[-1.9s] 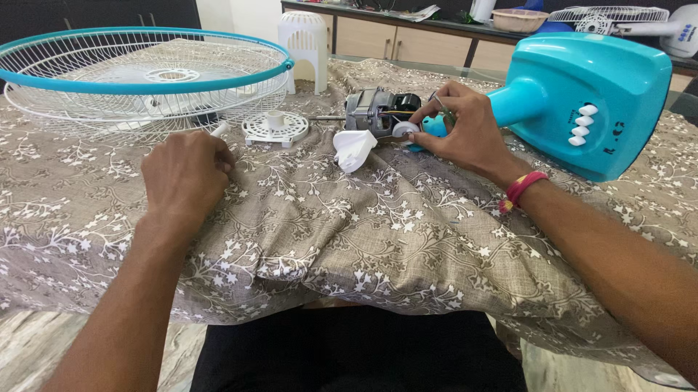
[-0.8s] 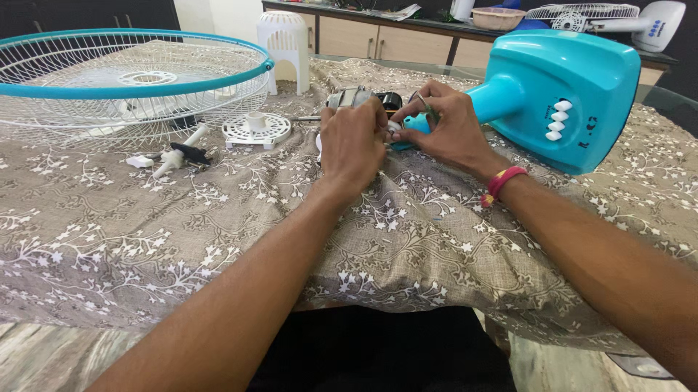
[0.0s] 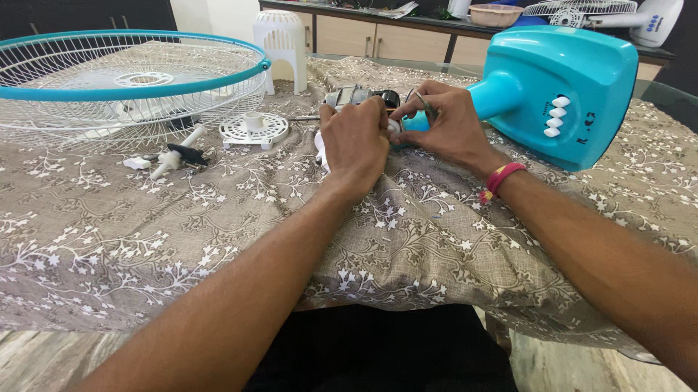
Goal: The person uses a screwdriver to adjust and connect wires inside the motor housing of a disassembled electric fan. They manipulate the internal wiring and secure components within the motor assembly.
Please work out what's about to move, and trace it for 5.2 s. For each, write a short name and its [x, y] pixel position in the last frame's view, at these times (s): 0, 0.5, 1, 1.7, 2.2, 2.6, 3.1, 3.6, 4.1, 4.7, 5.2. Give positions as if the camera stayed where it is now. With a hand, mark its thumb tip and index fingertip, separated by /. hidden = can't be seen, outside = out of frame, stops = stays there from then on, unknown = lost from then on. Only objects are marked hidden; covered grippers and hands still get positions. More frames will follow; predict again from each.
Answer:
green-handled screwdriver: [426, 106] [426, 109] [426, 116] [423, 118] [422, 119] [422, 117] [423, 116] [431, 119] [428, 147] [425, 163] [425, 163]
left hand: [387, 127]/[382, 127] [391, 129]/[383, 129] [385, 128]/[380, 129] [382, 129]/[382, 128] [376, 130]/[382, 128] [377, 132]/[384, 127] [375, 127]/[385, 124] [377, 132]/[396, 117] [378, 134]/[392, 119] stops
right hand: [396, 141]/[394, 114] [390, 140]/[392, 112] [397, 144]/[404, 127] [395, 133]/[394, 129] [394, 136]/[397, 129] [395, 134]/[395, 131] [394, 135]/[396, 131] [394, 135]/[403, 136] [390, 129]/[402, 145] [398, 131]/[393, 135] [393, 131]/[393, 137]

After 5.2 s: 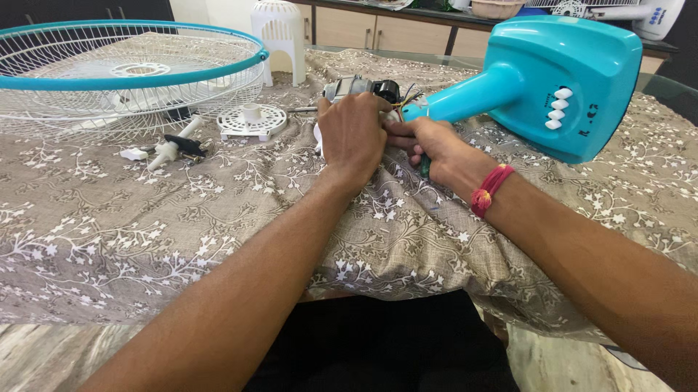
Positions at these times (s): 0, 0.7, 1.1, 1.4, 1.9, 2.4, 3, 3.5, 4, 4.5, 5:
grey fan motor assembly with white bracket: [360, 88] [360, 88] [360, 88] [360, 88] [360, 88] [360, 88] [356, 101] [347, 103] [343, 102] stops
green-handled screwdriver: [425, 156] [423, 158] [421, 157] [422, 159] [423, 159] [422, 160] [421, 160] [421, 159] [444, 160] [414, 166] [400, 155]
left hand: [379, 118]/[388, 109] [377, 119]/[388, 110] [378, 125]/[387, 111] [377, 129]/[379, 124] [372, 128]/[372, 124] [357, 115]/[339, 92] [352, 100]/[323, 84] [357, 99]/[314, 99] [357, 96]/[317, 101] [357, 98]/[319, 84] [361, 100]/[319, 87]
right hand: [393, 123]/[393, 129] [393, 126]/[388, 132] [402, 122]/[388, 130] [393, 124]/[392, 133] [395, 125]/[388, 130] [386, 126]/[386, 131] [393, 124]/[387, 131] [396, 125]/[384, 132] [413, 137]/[407, 141] [420, 176]/[428, 170] [403, 164]/[413, 159]

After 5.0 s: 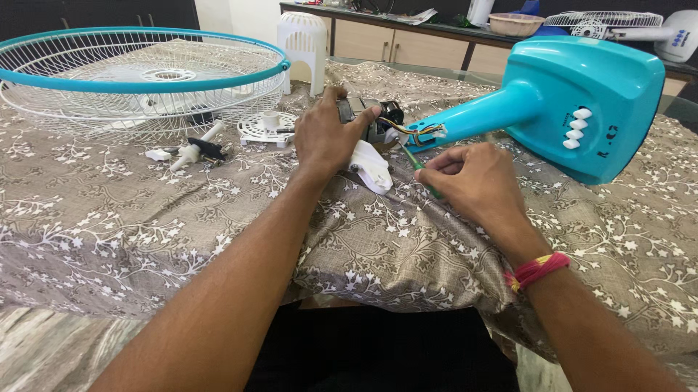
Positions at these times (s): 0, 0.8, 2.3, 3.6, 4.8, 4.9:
green-handled screwdriver: [419, 168] [417, 169] [411, 154] stops
right hand: [422, 177]/[432, 172] [418, 177]/[428, 175] [419, 156]/[419, 163] [419, 151]/[418, 168] [419, 150]/[414, 170] [421, 154]/[413, 172]

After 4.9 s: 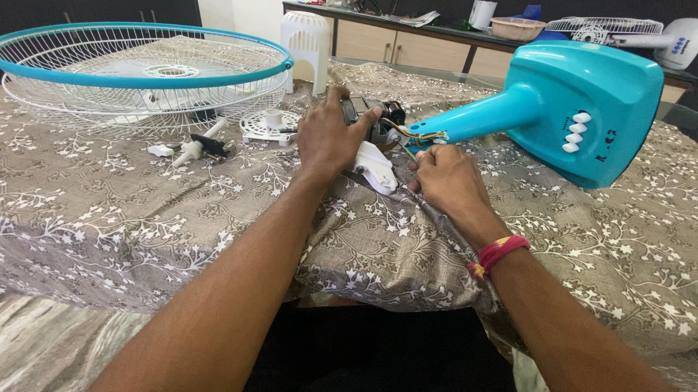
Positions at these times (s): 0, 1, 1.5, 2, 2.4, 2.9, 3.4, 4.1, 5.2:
green-handled screwdriver: [413, 157] [415, 158] [414, 157] [408, 153] [406, 148] [401, 145] [422, 166] [443, 161] [444, 122]
left hand: [382, 112]/[344, 97] [381, 113]/[343, 96] [381, 114]/[342, 96] [380, 112]/[343, 95] [380, 111]/[341, 85] [376, 126]/[343, 89] [368, 118]/[338, 90] [370, 120]/[344, 89] [381, 124]/[333, 101]
right hand: [422, 155]/[414, 173] [421, 148]/[418, 165] [423, 150]/[417, 162] [408, 157]/[410, 163] [408, 155]/[404, 162] [403, 150]/[395, 159] [404, 141]/[409, 132] [419, 148]/[416, 166] [439, 141]/[424, 118]

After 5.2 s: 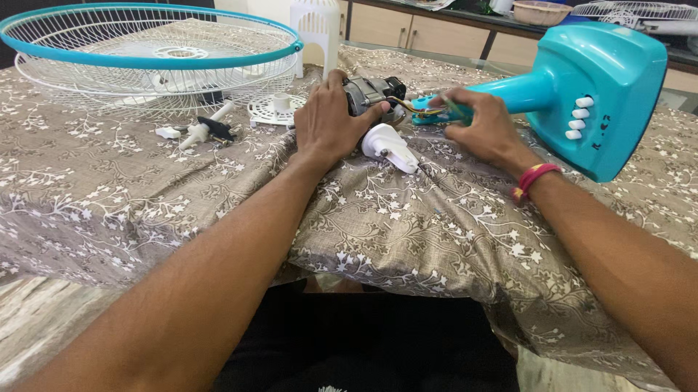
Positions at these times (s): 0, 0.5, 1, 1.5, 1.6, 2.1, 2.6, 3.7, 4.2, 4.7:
grey fan motor assembly with white bracket: [370, 98] [367, 99] [366, 96] [370, 99] [370, 98] [372, 99] [375, 107] [337, 104] stops
teal fan base with neck: [576, 100] [580, 100] [586, 99] stops
green-handled screwdriver: [456, 110] [445, 114] [457, 98] [451, 117] [445, 118] [445, 126] [448, 125] [454, 106] [451, 107] [448, 114]
left hand: [390, 111]/[342, 87] [391, 109]/[337, 88] [391, 104]/[339, 87] [388, 105]/[343, 73] [387, 103]/[344, 74] [388, 107]/[347, 78] [399, 170]/[398, 105] [411, 127]/[357, 80] [408, 124]/[349, 77] [407, 125]/[357, 84]
right hand: [450, 130]/[436, 106] [421, 140]/[424, 120] [434, 94]/[436, 99] [425, 138]/[431, 113] [435, 145]/[422, 122] [442, 150]/[415, 130] [453, 138]/[435, 100] [446, 126]/[436, 86] [444, 128]/[432, 90] [442, 136]/[431, 94]

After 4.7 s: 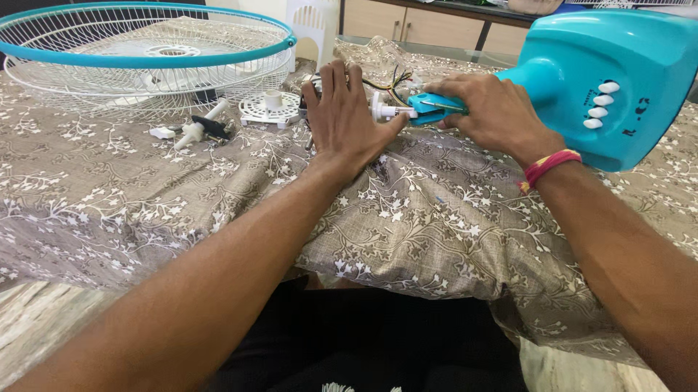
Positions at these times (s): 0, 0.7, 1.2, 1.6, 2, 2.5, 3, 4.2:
grey fan motor assembly with white bracket: [330, 98] [322, 95] [321, 99] [324, 100] [320, 101] [319, 102] [321, 102] [306, 98]
teal fan base with neck: [588, 88] [592, 88] [604, 93] [606, 95] [611, 94] [618, 101] [608, 106] [594, 93]
green-handled screwdriver: [446, 107] [447, 106] [448, 101] [451, 105] [458, 91] [444, 99] [446, 109] [433, 90]
left hand: [405, 119]/[353, 78] [406, 116]/[386, 101] [401, 112]/[390, 96] [401, 115]/[397, 96] [397, 113]/[396, 89] [396, 115]/[394, 97] [384, 124]/[394, 98] [372, 91]/[383, 76]
right hand: [440, 130]/[429, 87] [438, 126]/[429, 84] [439, 123]/[433, 81] [437, 125]/[435, 82] [443, 116]/[440, 79] [434, 119]/[430, 90] [458, 128]/[434, 95] [433, 106]/[415, 73]

